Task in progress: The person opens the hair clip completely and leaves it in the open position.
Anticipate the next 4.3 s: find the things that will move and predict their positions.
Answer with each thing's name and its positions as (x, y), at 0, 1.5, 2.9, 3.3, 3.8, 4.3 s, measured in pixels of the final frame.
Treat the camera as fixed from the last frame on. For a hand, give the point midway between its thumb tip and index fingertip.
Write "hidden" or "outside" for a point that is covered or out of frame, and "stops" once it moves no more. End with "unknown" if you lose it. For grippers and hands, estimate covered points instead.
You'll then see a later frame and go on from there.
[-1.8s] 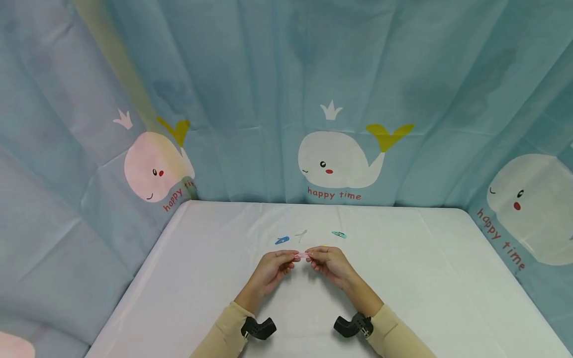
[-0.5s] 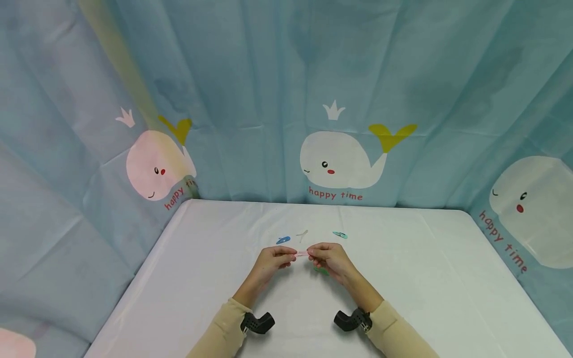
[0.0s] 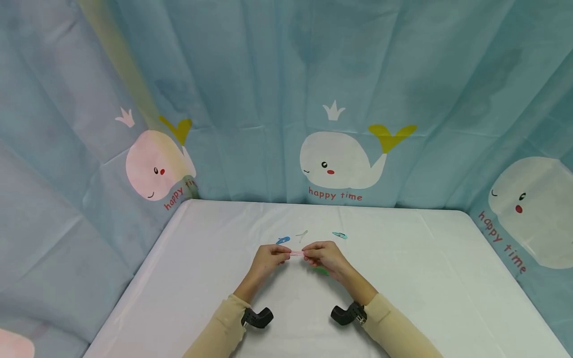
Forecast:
pink hair clip: (296, 254) (275, 257) stops
left hand: (284, 256) (261, 256) (308, 267) (311, 269) stops
right hand: (297, 254) (275, 259) (321, 267) (321, 274) stops

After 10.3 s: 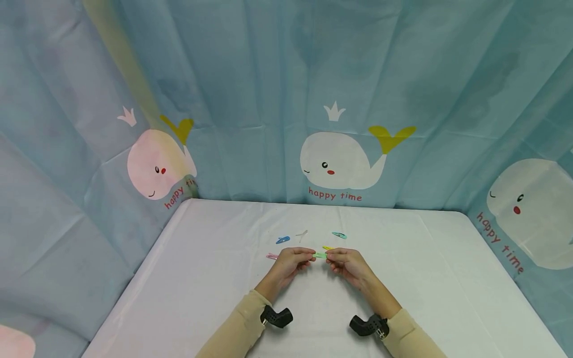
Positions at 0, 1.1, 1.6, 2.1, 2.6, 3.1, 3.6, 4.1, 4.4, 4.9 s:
light green hair clip: (321, 256) (307, 249) (300, 247) (296, 250) (297, 256) stops
left hand: (309, 256) (295, 249) (288, 248) (284, 251) (283, 256) (289, 247) (309, 248) (320, 247) stops
right hand: (320, 257) (308, 251) (300, 248) (297, 252) (296, 258) (307, 246) (324, 240) (331, 245) (332, 250) (333, 254)

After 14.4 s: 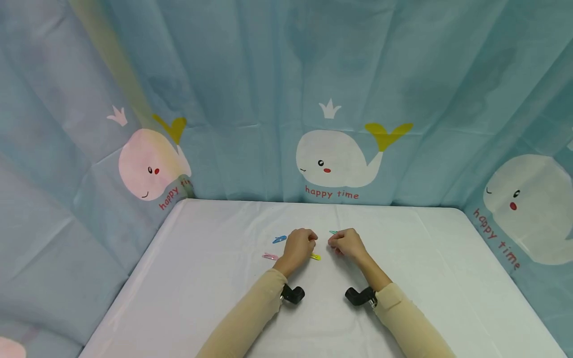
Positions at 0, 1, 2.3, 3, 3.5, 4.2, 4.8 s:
teal hair clip: (334, 233) (337, 233) (336, 235) (332, 238) (329, 241) stops
left hand: (311, 243) (328, 234) (328, 238) (322, 241) (320, 245) stops
right hand: (325, 245) (337, 236) (334, 238) (332, 239) (329, 244) stops

